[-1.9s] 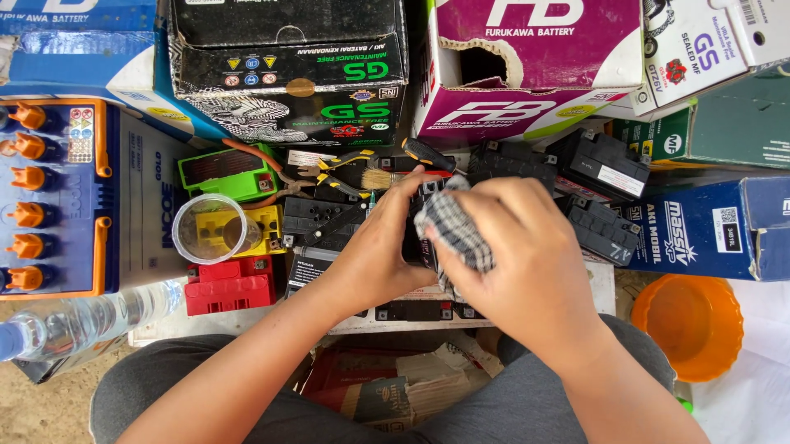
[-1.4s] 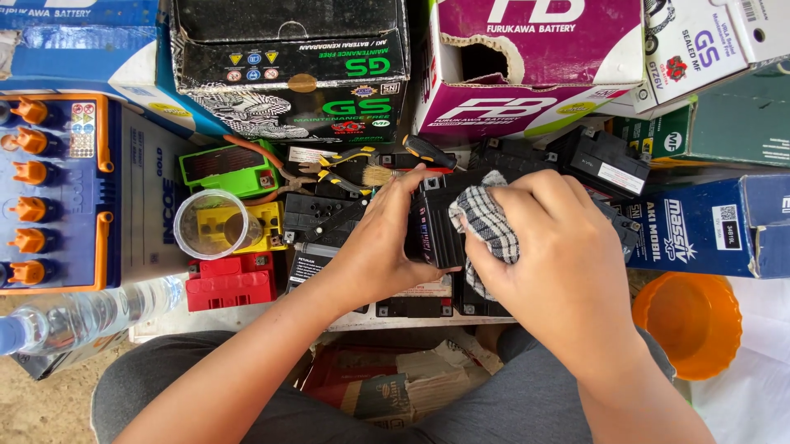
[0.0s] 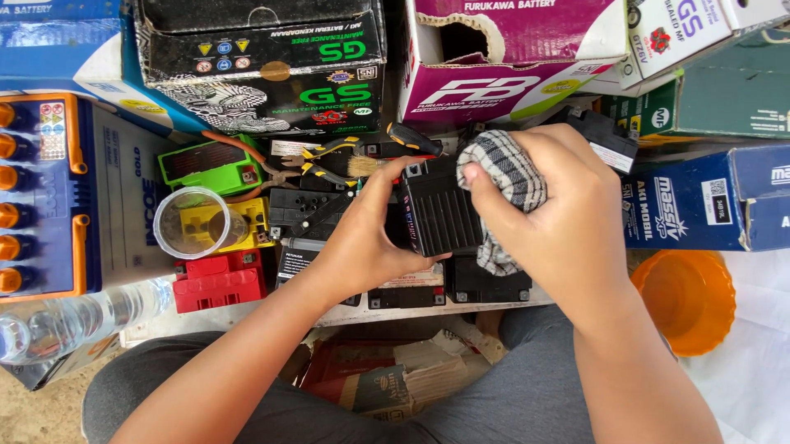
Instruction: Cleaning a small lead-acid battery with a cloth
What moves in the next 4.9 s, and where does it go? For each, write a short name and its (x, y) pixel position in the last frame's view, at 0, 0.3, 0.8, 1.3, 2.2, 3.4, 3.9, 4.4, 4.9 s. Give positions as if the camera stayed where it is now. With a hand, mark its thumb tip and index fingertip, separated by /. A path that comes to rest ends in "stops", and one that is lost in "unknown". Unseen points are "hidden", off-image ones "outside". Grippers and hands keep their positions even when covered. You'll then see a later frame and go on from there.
small black GS battery: (442, 207) (439, 215) (453, 220) (450, 209) (444, 214) (427, 207) (424, 209) (422, 207) (418, 197)
checkered cloth: (504, 185) (487, 200) (511, 198) (524, 194) (516, 202) (433, 188) (448, 186) (405, 210) (420, 207)
left hand: (441, 256)/(423, 161) (435, 260)/(434, 169) (446, 253)/(447, 164) (422, 254)/(399, 161) (416, 260)/(400, 172) (402, 260)/(391, 169) (405, 260)/(391, 166) (394, 256)/(364, 139) (388, 257)/(390, 154)
right hand: (476, 169)/(491, 147) (435, 247)/(489, 120) (460, 226)/(474, 148) (481, 207)/(485, 149) (485, 194)/(482, 168) (429, 214)/(441, 165) (442, 200)/(445, 163) (389, 221)/(401, 188) (409, 210)/(426, 185)

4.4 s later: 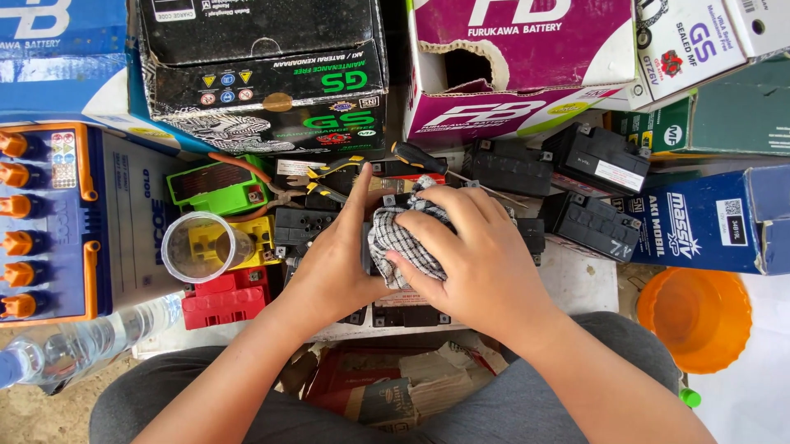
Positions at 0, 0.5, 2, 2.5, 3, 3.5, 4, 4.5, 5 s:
checkered cloth: (407, 241) (423, 238) (424, 248) (416, 285) (390, 252) (376, 226) (389, 238) (421, 222) (439, 205)
left hand: (397, 280)/(368, 165) (392, 281)/(394, 180) (399, 282)/(387, 196) (401, 282)/(389, 195) (403, 279)/(388, 197) (402, 281)/(387, 194) stops
right hand: (392, 252)/(404, 219) (412, 240)/(429, 215) (415, 256)/(421, 224) (415, 304)/(412, 266) (397, 268)/(396, 240) (383, 240)/(377, 209) (394, 252)/(393, 219) (424, 220)/(431, 190) (432, 194)/(445, 166)

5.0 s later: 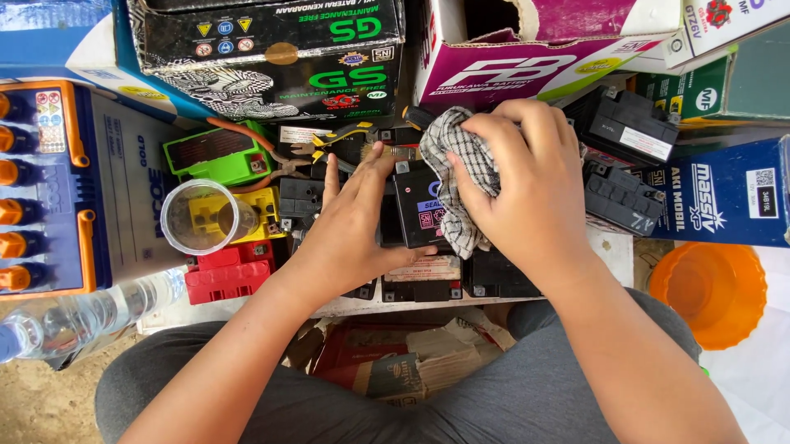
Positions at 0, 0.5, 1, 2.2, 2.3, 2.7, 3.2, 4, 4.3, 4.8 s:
small black GS battery: (438, 206) (434, 208) (438, 208) (448, 193) (447, 194) (443, 203) (441, 202) (439, 207) (444, 195) (452, 198)
checkered cloth: (459, 173) (431, 194) (426, 198) (443, 262) (458, 253) (413, 209) (476, 189) (423, 197) (439, 229) (522, 190)
right hand: (452, 161)/(468, 129) (432, 185)/(429, 155) (426, 194)/(427, 159) (424, 274)/(431, 248) (443, 261)/(451, 236) (409, 212)/(417, 180) (463, 172)/(485, 147) (423, 207)/(436, 175) (433, 230)/(446, 203) (489, 198)/(510, 140)

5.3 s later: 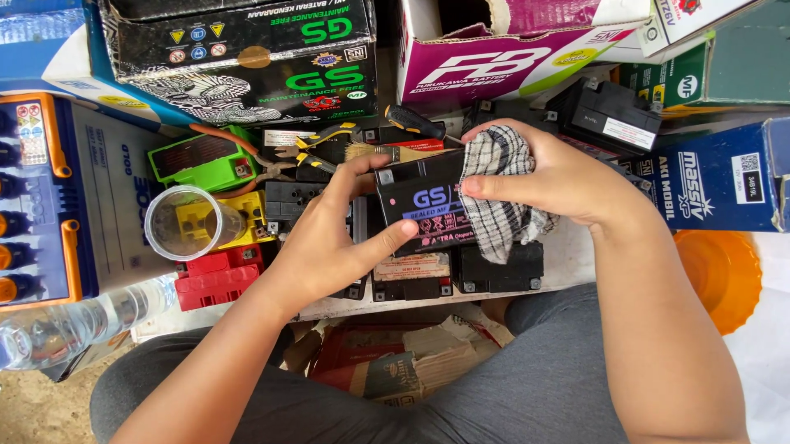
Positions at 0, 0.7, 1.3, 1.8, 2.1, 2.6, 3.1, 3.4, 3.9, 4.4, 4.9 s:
small black GS battery: (432, 203) (435, 197) (442, 205) (432, 208) (423, 211) (427, 214) (435, 231) (435, 210) (433, 210) (436, 206) (441, 209)
checkered cloth: (500, 187) (512, 202) (585, 151) (412, 216) (443, 202) (401, 201) (388, 207) (353, 195) (372, 214) stops
left hand: (410, 227)/(387, 159) (414, 244)/(388, 152) (412, 255)/(401, 160) (396, 255)/(390, 151) (408, 254)/(394, 149) (394, 262)/(381, 143) (382, 213)/(383, 173) (344, 204)/(351, 147) (371, 225)/(375, 186) (370, 240)/(369, 196) (371, 241)/(374, 198)
right hand: (466, 190)/(462, 145) (481, 238)/(466, 147) (559, 164)/(563, 110) (428, 237)/(406, 175) (448, 221)/(440, 156) (401, 226)/(408, 118) (391, 290)/(419, 112) (427, 256)/(423, 124) (427, 251)/(430, 165) (428, 250)/(436, 163) (424, 256)/(427, 161)

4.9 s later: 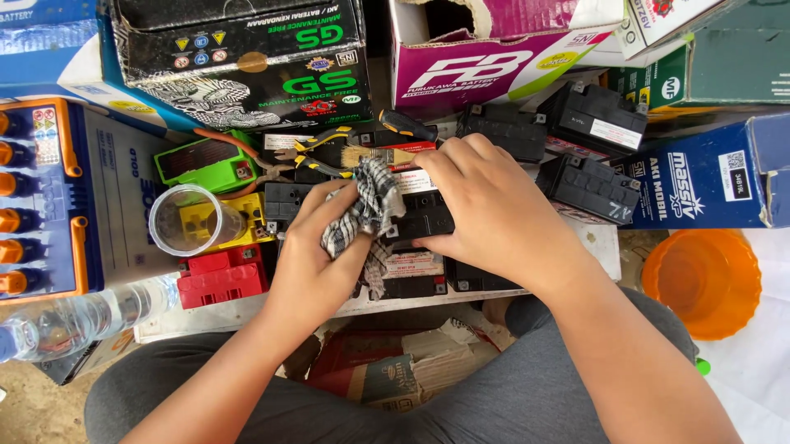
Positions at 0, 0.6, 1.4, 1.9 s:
checkered cloth: (365, 215) (364, 266) (501, 119) (519, 113)
left hand: (362, 235)/(365, 194) (361, 291)/(373, 247) (334, 297)/(336, 167) (312, 175)/(323, 156)
right hand: (414, 251)/(415, 158) (418, 250)/(414, 161) (496, 154)/(542, 59) (532, 141)/(549, 72)

